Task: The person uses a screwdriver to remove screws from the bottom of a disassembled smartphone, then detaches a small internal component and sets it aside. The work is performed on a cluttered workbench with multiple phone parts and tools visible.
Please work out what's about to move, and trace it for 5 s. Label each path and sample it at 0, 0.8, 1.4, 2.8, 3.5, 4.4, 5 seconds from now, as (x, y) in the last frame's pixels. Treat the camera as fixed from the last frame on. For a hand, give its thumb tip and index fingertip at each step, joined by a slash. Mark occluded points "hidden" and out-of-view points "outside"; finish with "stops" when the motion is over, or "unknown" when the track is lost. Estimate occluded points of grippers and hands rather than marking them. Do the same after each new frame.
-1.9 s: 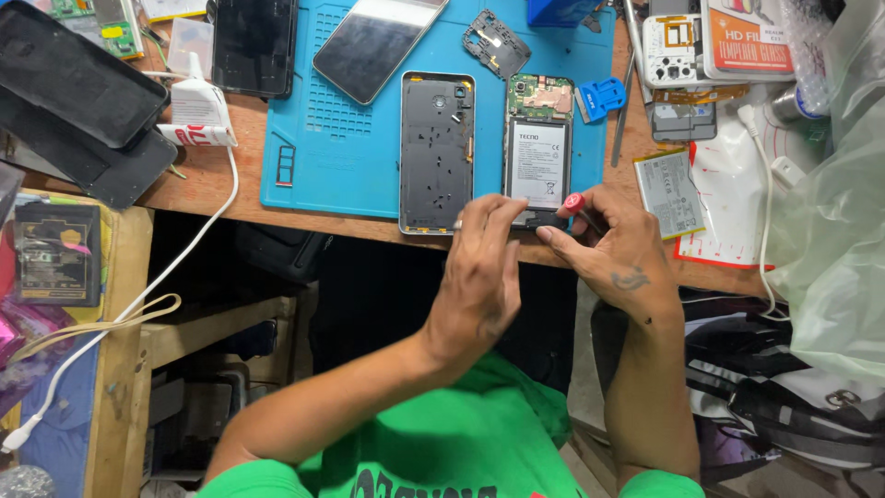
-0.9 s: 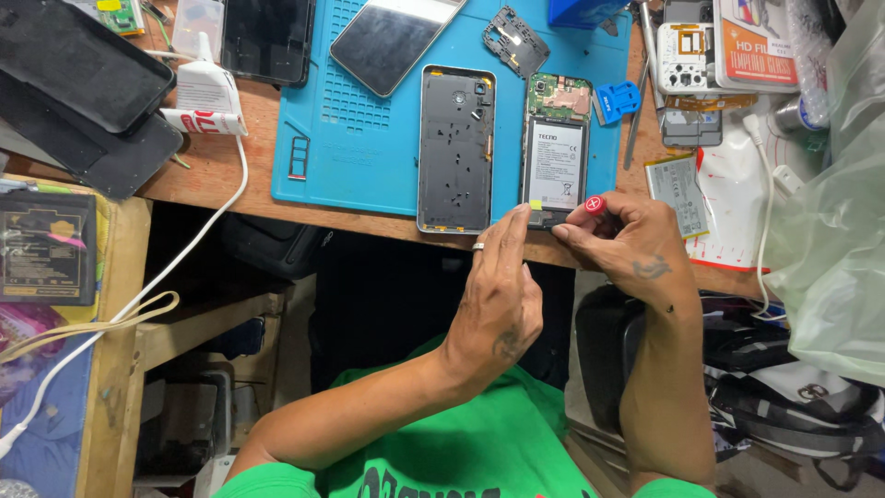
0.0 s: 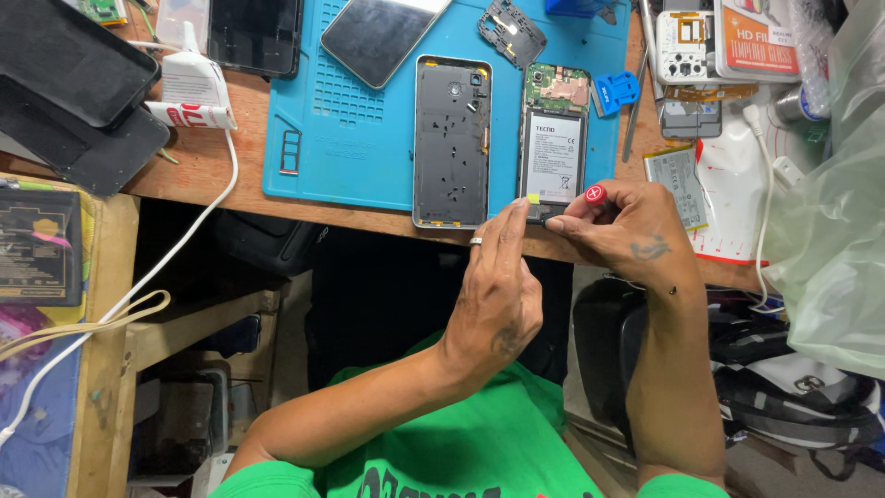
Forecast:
red-capped precision screwdriver: (600, 203) (592, 199) (589, 199) (589, 216) (572, 202) (566, 200) (577, 203)
left hand: (521, 270)/(519, 201) (520, 274)/(519, 204) (519, 272)/(520, 205) (514, 286)/(496, 209) (516, 286)/(498, 208) (499, 245)/(504, 213) (512, 224)/(512, 198)
right hand: (554, 225)/(571, 223) (547, 218)/(573, 226) (541, 218)/(573, 227) (554, 211)/(593, 190) (541, 202)/(586, 187) (543, 212)/(577, 172) (550, 209)/(589, 168)

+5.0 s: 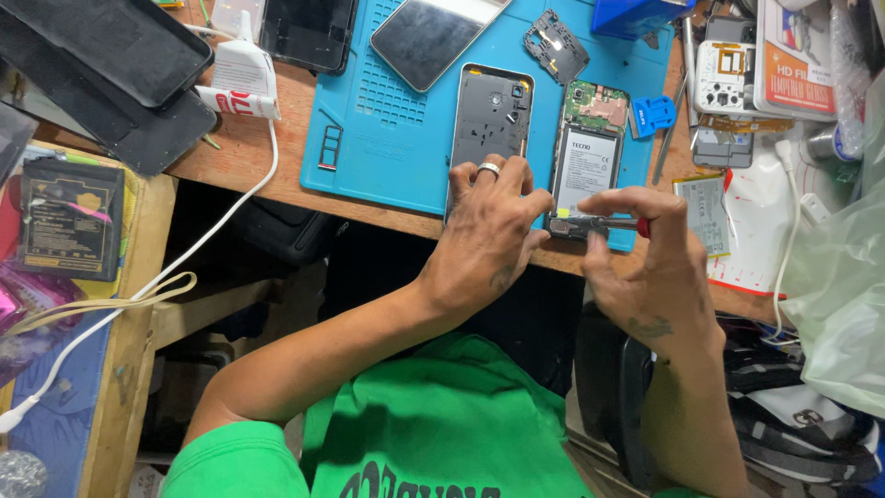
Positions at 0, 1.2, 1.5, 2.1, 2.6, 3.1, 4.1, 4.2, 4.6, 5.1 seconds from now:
red-capped precision screwdriver: (613, 223) (623, 218) (639, 224) (639, 240) (616, 240) (602, 237) (621, 231) (609, 234) (606, 236) (621, 239)
left hand: (542, 237)/(545, 212) (527, 214)/(539, 213) (527, 213)/(543, 216) (534, 200)/(524, 190) (479, 198)/(476, 187) (512, 226)/(543, 207) (515, 219)/(545, 211) (513, 219)/(545, 210) (514, 220)/(542, 211) (515, 226)/(542, 211)
right hand: (583, 226)/(629, 190) (581, 228)/(639, 184) (603, 225)/(651, 188) (606, 237)/(655, 203) (586, 239)/(629, 206) (576, 236)/(613, 210) (575, 235)/(628, 204) (580, 233)/(623, 205) (575, 239)/(625, 213) (573, 240)/(627, 211)

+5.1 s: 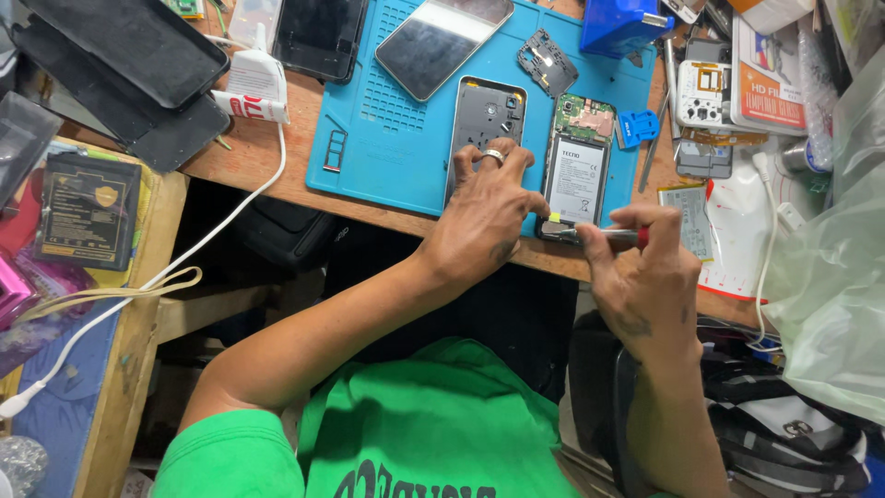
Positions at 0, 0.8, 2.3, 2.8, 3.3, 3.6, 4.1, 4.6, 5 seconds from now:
red-capped precision screwdriver: (615, 235) (624, 239) (661, 220) (656, 178) stops
left hand: (517, 228)/(542, 213) (544, 226)/(535, 231) (490, 189)/(484, 178) (553, 250)/(572, 198) (552, 244)/(570, 196) (550, 238)/(565, 195) (548, 234)/(561, 194) (548, 239)/(562, 204) (547, 239)/(564, 224)
right hand: (570, 239)/(622, 211) (594, 242)/(639, 213) (632, 220)/(646, 229) (588, 246)/(613, 228) (573, 247)/(590, 225) (572, 245)/(586, 224) (571, 243)/(589, 216) stops

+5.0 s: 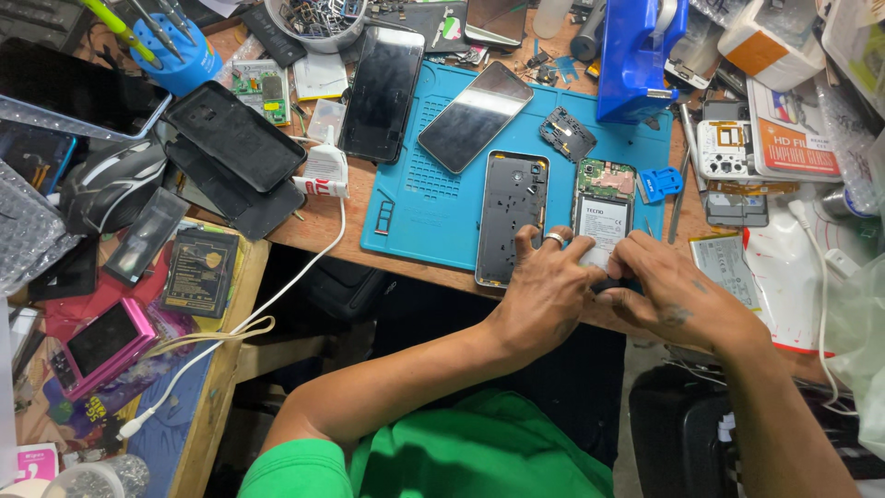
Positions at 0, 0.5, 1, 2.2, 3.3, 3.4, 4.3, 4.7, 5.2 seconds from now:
left hand: (582, 296)/(598, 282) (584, 294)/(598, 263) (585, 292)/(600, 263) (591, 298)/(597, 268) (587, 294)/(590, 262) (586, 293)/(592, 259) (581, 295)/(603, 259) (581, 293)/(591, 266) (580, 289)/(591, 260)

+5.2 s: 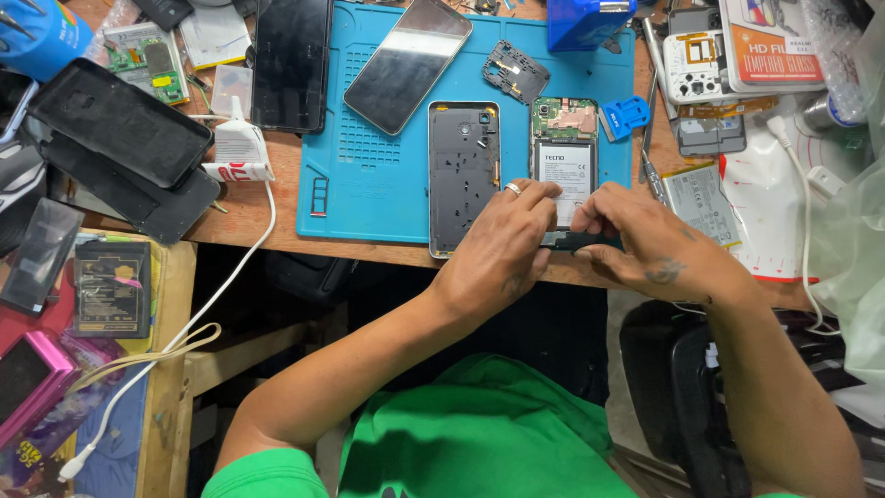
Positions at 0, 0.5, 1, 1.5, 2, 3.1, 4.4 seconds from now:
small black bottom speaker cover: (581, 241) (606, 257) (569, 259) (565, 255) (566, 259) (623, 250) (619, 260)
left hand: (543, 255)/(551, 222) (536, 261)/(540, 239) (539, 264)/(556, 223) (540, 265)/(563, 214) (534, 262)/(560, 217) (605, 267)/(596, 249) (616, 256)/(600, 251)
right hand: (588, 260)/(587, 229) (587, 266)/(594, 254) (571, 258)/(575, 260) (562, 258)/(557, 257) (570, 263)/(560, 261) (618, 269)/(642, 244) (609, 271)/(635, 260)

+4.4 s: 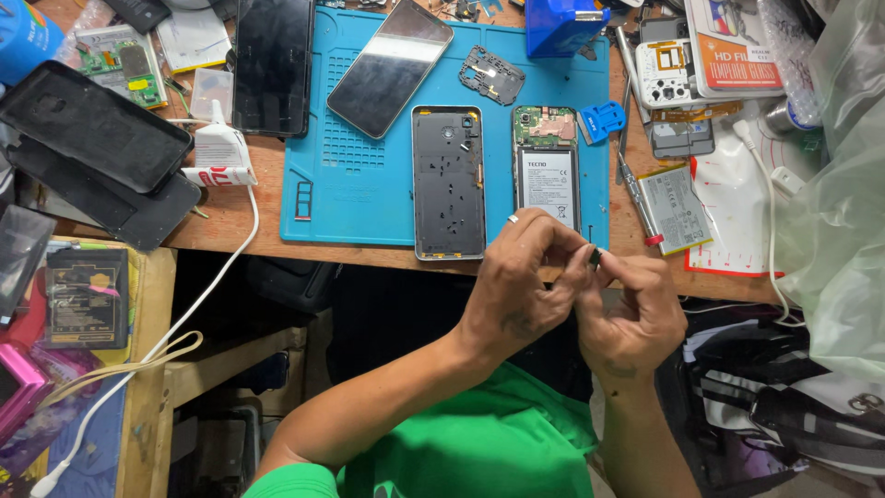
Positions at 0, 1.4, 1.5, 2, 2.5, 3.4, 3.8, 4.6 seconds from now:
small black bottom speaker cover: (593, 259) (454, 258) stops
black plastic motherboard cover: (491, 76) (491, 76) (491, 76) (491, 76) (491, 76) (489, 87) (469, 81) (435, 123)
left hand: (591, 254)/(576, 249) (350, 309)/(358, 328) (349, 305)/(350, 330) (332, 307)/(336, 307) (358, 306)/(353, 297) (374, 310)/(372, 301) (375, 311)/(371, 301) (421, 311)/(422, 297)
right hand: (584, 269)/(608, 257) (473, 259)/(470, 253) (471, 263)/(467, 257) (478, 265)/(475, 256) (520, 115)/(527, 85) (489, 111)/(528, 80) (483, 88)/(502, 62) (563, 154)/(572, 137)

